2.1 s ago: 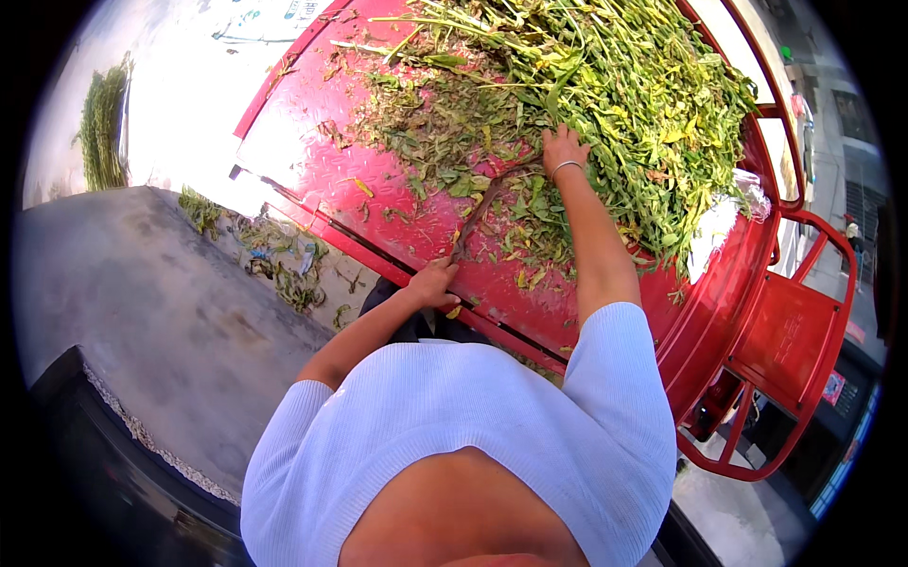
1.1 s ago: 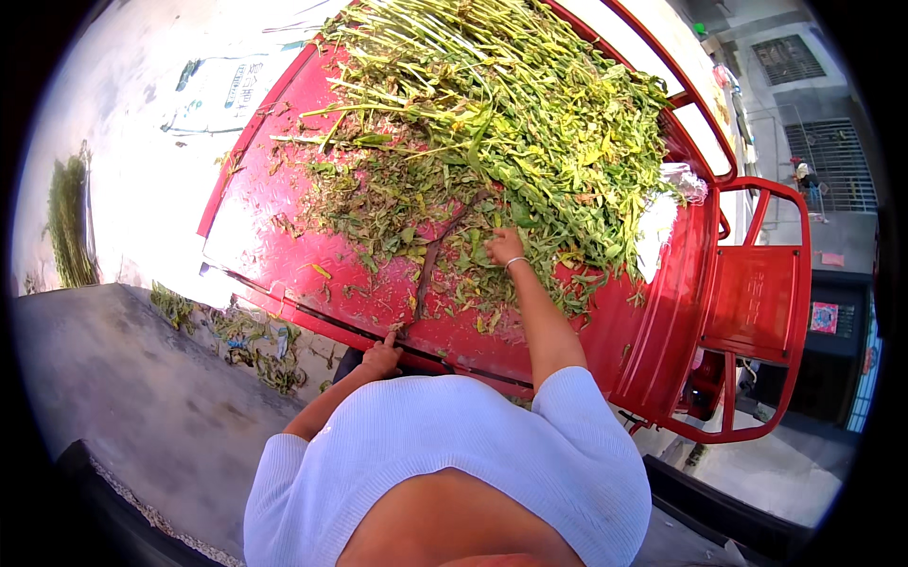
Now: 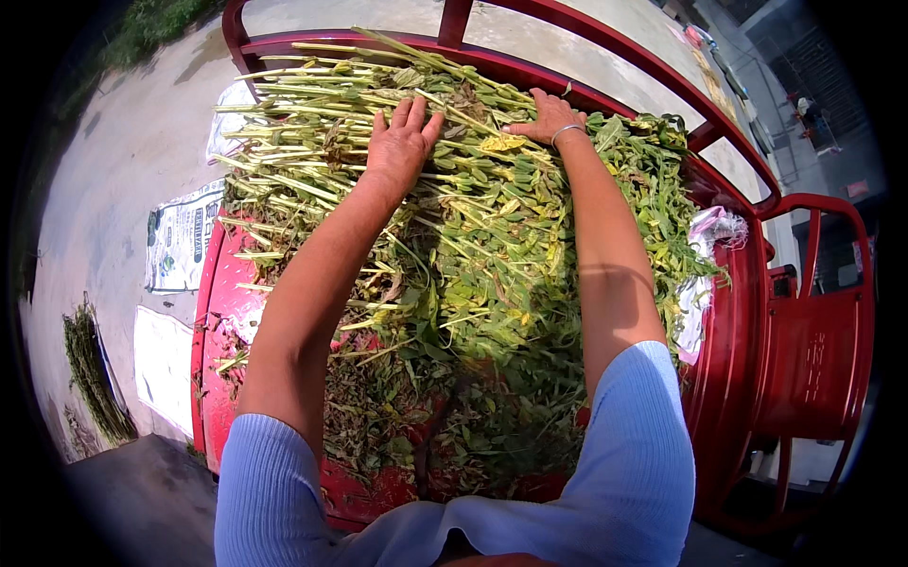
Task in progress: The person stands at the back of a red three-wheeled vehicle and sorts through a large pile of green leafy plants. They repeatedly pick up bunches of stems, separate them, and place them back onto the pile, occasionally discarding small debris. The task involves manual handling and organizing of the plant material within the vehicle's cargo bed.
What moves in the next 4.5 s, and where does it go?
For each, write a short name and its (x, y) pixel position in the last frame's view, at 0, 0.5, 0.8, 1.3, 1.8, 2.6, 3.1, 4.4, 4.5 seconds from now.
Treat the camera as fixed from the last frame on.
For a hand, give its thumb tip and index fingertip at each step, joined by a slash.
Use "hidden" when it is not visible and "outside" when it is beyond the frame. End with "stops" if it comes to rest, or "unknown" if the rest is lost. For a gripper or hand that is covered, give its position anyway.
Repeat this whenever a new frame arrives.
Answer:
large pile of leafy stalks: (468, 191) (478, 204) (468, 228) (448, 244) (450, 252) (474, 245) stops
thick bunch of green stalks: hidden hidden hidden hidden hidden (439, 379) (470, 429) (473, 537) (471, 540)
left hand: (411, 159)/(443, 111) (397, 203)/(418, 179) (380, 290)/(394, 271) (375, 343)/(388, 324) (372, 372)/(390, 348) (351, 504)/(338, 493) (325, 503)/(313, 473) outside/(439, 562) outside/(440, 566)
right hand: (509, 134)/(540, 97) (506, 186)/(537, 158) (493, 263)/(526, 226) (471, 270)/(497, 239) (511, 332)/(525, 287) (463, 378)/(461, 365) (470, 425)/(472, 391) (451, 531)/(433, 528) (452, 533)/(435, 529)

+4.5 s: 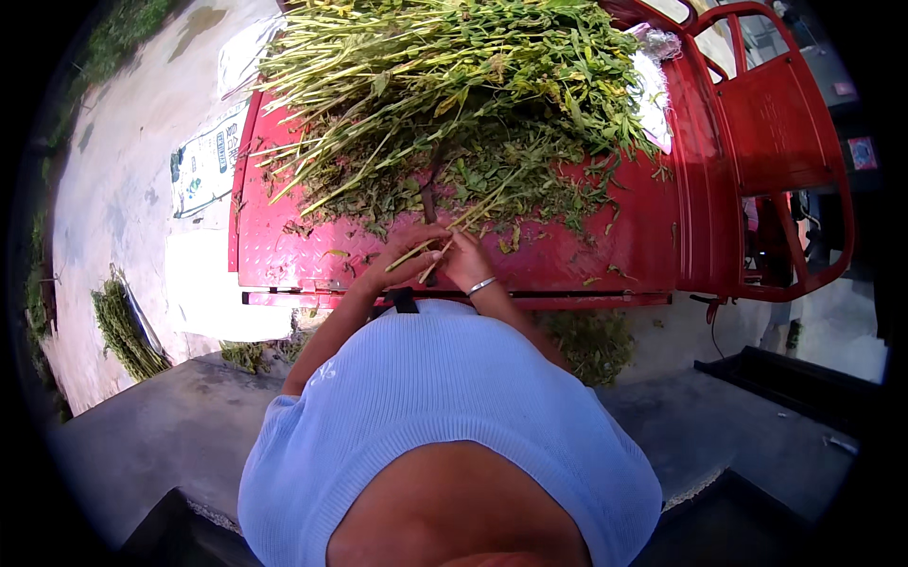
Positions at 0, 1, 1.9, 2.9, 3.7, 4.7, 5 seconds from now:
thick bunch of green stalks: (475, 215) (525, 229) (436, 192) (439, 205) (430, 211) (420, 201) (417, 188)
left hand: (438, 254)/(449, 234) (339, 209)/(339, 207) (378, 269)/(365, 251) (359, 278)/(355, 263) (350, 215)/(344, 209) (331, 253)/(337, 241) (354, 260)/(351, 232)
right hand: (459, 225)/(444, 223) (512, 242)/(502, 237) (390, 233)/(391, 232) (433, 217)/(423, 224) (387, 235)/(384, 237) (375, 236)/(371, 228) (373, 234)/(368, 221)

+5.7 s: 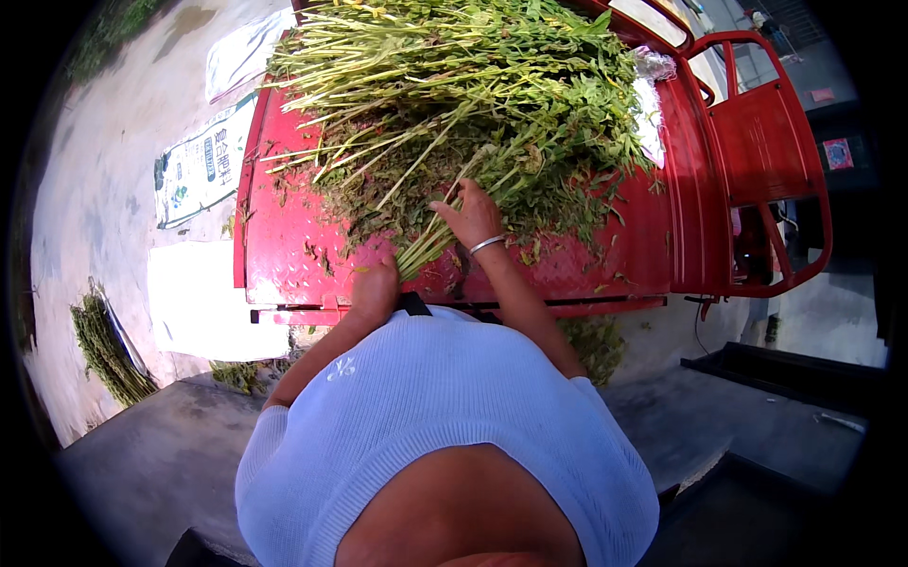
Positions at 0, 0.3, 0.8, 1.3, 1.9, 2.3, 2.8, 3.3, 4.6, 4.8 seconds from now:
thick bunch of green stalks: (475, 198) (473, 191) (482, 193) (479, 193) (500, 208) (492, 203) (486, 201) (505, 188) (472, 193) (503, 189)
left hand: (392, 272)/(384, 268) (395, 271)/(383, 266) (404, 283)/(383, 272) (404, 294)/(385, 280) (418, 315)/(399, 310) (403, 316)/(392, 311) (396, 314)/(387, 310) (371, 311)/(363, 312) (395, 311)/(382, 306) (427, 313)/(413, 300)
right hand: (438, 201)/(459, 183) (413, 221)/(410, 215) (537, 157)/(539, 162) (634, 333)/(644, 332) (537, 179)/(542, 195) (574, 198)/(567, 208) (603, 157)/(604, 153) (581, 152)/(585, 157) (586, 277)/(586, 277) (570, 334)/(576, 316)

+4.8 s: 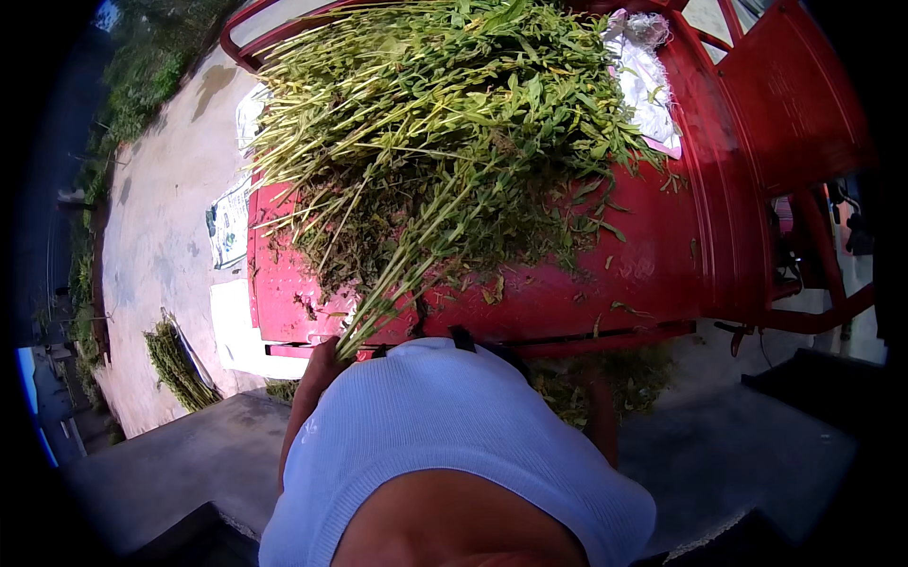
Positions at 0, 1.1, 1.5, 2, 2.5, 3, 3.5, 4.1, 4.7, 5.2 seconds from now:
thick bunch of green stalks: (433, 234) (442, 248) (446, 259) (436, 261) (418, 272) (415, 259) (418, 258) (402, 260) (408, 288) (503, 274)
left hand: (352, 364)/(343, 352) (365, 364)/(358, 358) (368, 365)/(361, 359) (360, 358)/(354, 353) (361, 357)/(352, 348) (342, 349)/(336, 334) (341, 346)/(339, 343) (324, 359)/(313, 352) (322, 398)/(312, 380) (343, 343)/(340, 333)
right hand: (568, 369)/(578, 348) (526, 155)/(535, 159) (649, 245)/(668, 226) (419, 160)/(426, 142) (398, 244)/(394, 242) (377, 306)/(373, 303) (424, 241)/(425, 223) (524, 262)/(498, 253) (513, 197)/(447, 181) (557, 214)/(517, 200)

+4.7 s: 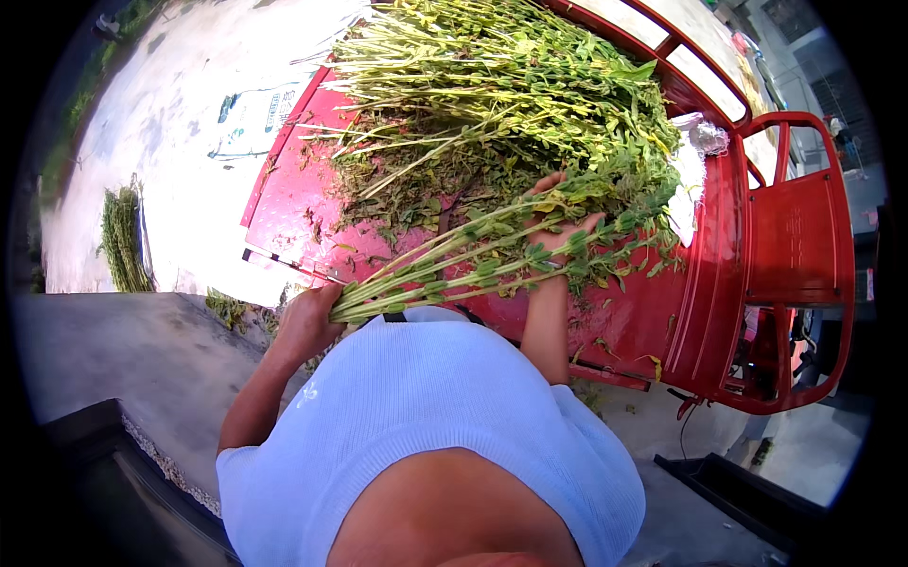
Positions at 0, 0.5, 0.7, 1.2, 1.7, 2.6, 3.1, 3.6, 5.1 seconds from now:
thick bunch of green stalks: (504, 244) (582, 271) (524, 284) (457, 288) (450, 275) (434, 279) (443, 271) (453, 284) (429, 269)
left hand: (341, 317)/(341, 293) (372, 271)/(375, 260) (344, 266)/(342, 263) (288, 241)/(285, 235) (302, 236)/(301, 227) (290, 223)/(289, 223) (302, 222)/(298, 223) (308, 232)/(309, 217) (373, 255)/(378, 246)
right hand: (610, 215)/(567, 176) (638, 243)/(609, 219) (561, 260)/(534, 248) (468, 260)/(432, 264) (448, 294)/(454, 303) (449, 261)/(448, 265) (482, 228)/(478, 231) (538, 347)/(553, 347) (438, 226)/(439, 216)

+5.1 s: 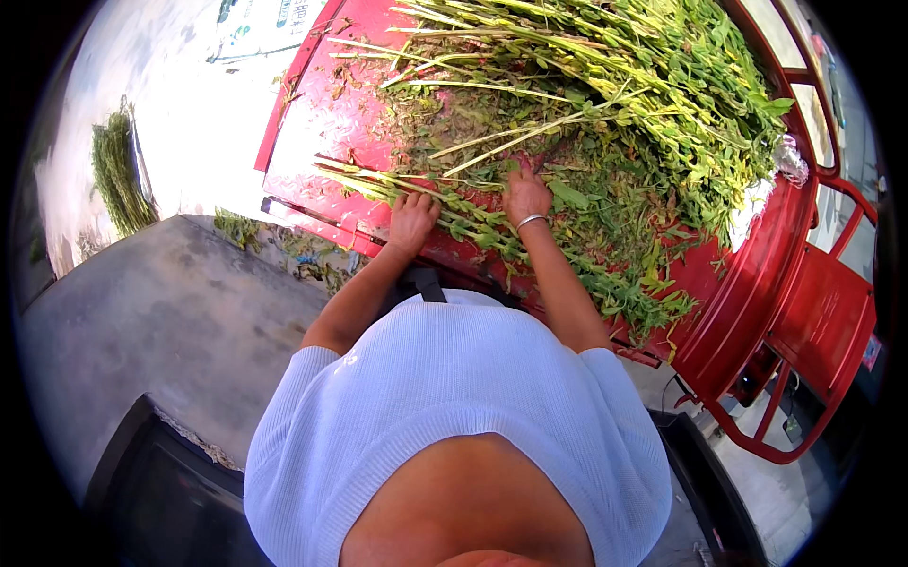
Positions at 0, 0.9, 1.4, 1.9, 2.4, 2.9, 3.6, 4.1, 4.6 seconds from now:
thick bunch of green stalks: (490, 231) (518, 242) (529, 239) stops
thin bunch of podded stalks: (567, 120) (567, 120) (604, 107) (634, 251) (584, 266) (599, 271) (607, 181) (638, 204) (654, 240)
left hand: (429, 217)/(435, 205) (440, 149)/(430, 135) (490, 139)/(474, 131) (423, 300)/(434, 272) (366, 362)/(377, 334) (339, 312)/(342, 296) (485, 234)/(473, 228) (502, 254)/(493, 254) (517, 301)/(513, 318)
right hand: (512, 192)/(514, 180) (547, 255)/(558, 236) (539, 273)/(548, 262) (646, 209)/(601, 162) (596, 187)/(577, 189) (586, 241)/(576, 242) (564, 200)/(557, 202) (576, 238)/(573, 249) (680, 245)/(657, 192)

